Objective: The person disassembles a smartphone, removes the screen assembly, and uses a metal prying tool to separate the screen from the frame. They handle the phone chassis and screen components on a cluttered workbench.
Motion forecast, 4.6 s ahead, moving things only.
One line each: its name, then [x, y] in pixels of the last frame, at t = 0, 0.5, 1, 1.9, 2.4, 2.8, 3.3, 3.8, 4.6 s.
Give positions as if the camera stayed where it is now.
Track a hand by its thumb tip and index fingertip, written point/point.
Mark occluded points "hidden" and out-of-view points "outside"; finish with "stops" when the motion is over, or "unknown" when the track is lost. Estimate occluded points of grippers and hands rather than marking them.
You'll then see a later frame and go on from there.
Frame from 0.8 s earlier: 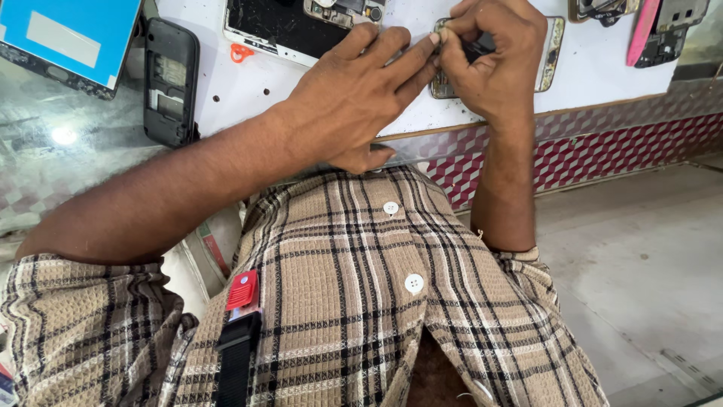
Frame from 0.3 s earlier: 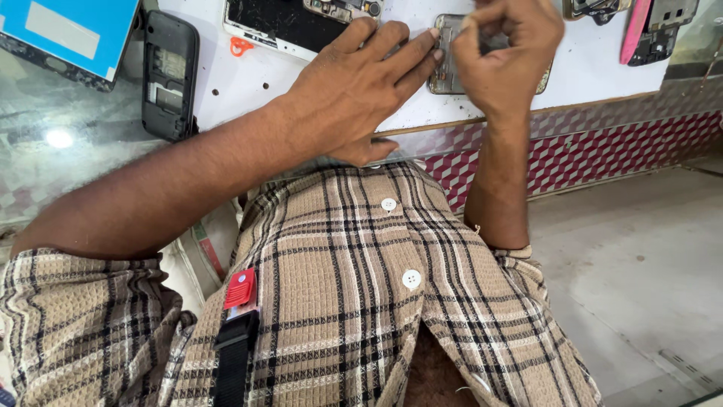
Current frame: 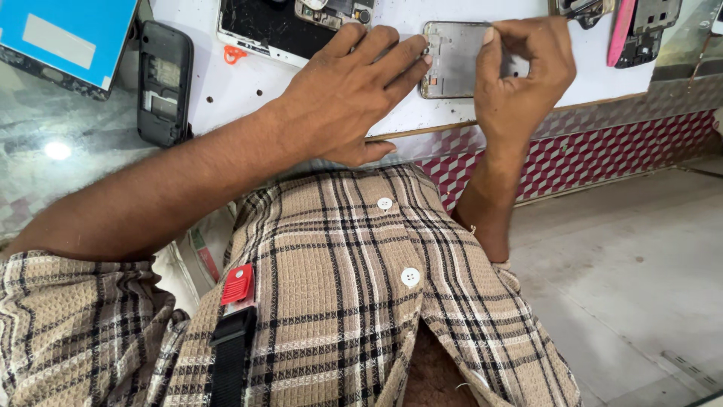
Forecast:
silver metal phone chassis: [480, 60] [481, 54] [487, 53] [490, 63] [489, 60] [488, 60] [465, 57] [471, 62] [441, 42]
thin metal prying tool: [498, 29] hidden hidden hidden hidden hidden [554, 71] [543, 74] [548, 60]
left hand: [383, 148]/[416, 56] [384, 150]/[418, 69] [380, 149]/[429, 71] [370, 158]/[427, 73] [372, 157]/[423, 76] [376, 157]/[426, 76] [400, 130]/[386, 77] [425, 132]/[452, 46] [384, 79]/outside
right hand: [492, 34]/[498, 33] [450, 44]/[455, 32] [441, 42]/[450, 39] [445, 40]/[451, 40] [449, 33]/[459, 35] [441, 43]/[449, 40] [550, 68]/[552, 66] [539, 65]/[543, 59] [547, 57]/[553, 49]

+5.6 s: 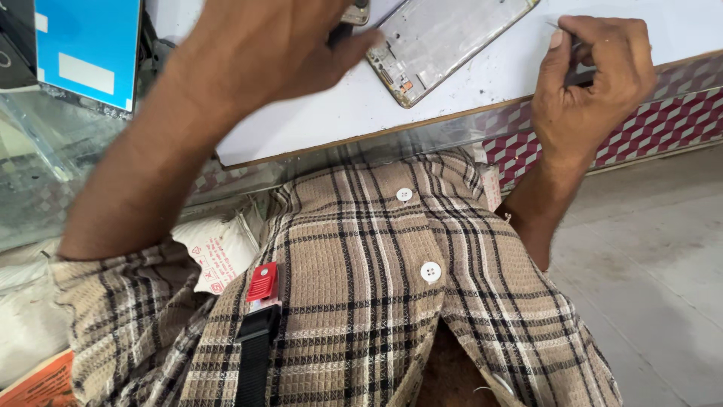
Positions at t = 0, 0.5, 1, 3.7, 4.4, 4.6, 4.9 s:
silver metal phone chassis: [450, 34] [483, 38] [490, 27] [461, 24] [463, 22] [470, 24] [477, 29]
thin metal prying tool: [564, 32] [566, 42] [585, 34] hidden hidden hidden hidden
right hand: [566, 31]/[567, 18] [568, 41]/[567, 28] [585, 31]/[589, 26] outside outside outside [448, 14]/[454, 9]

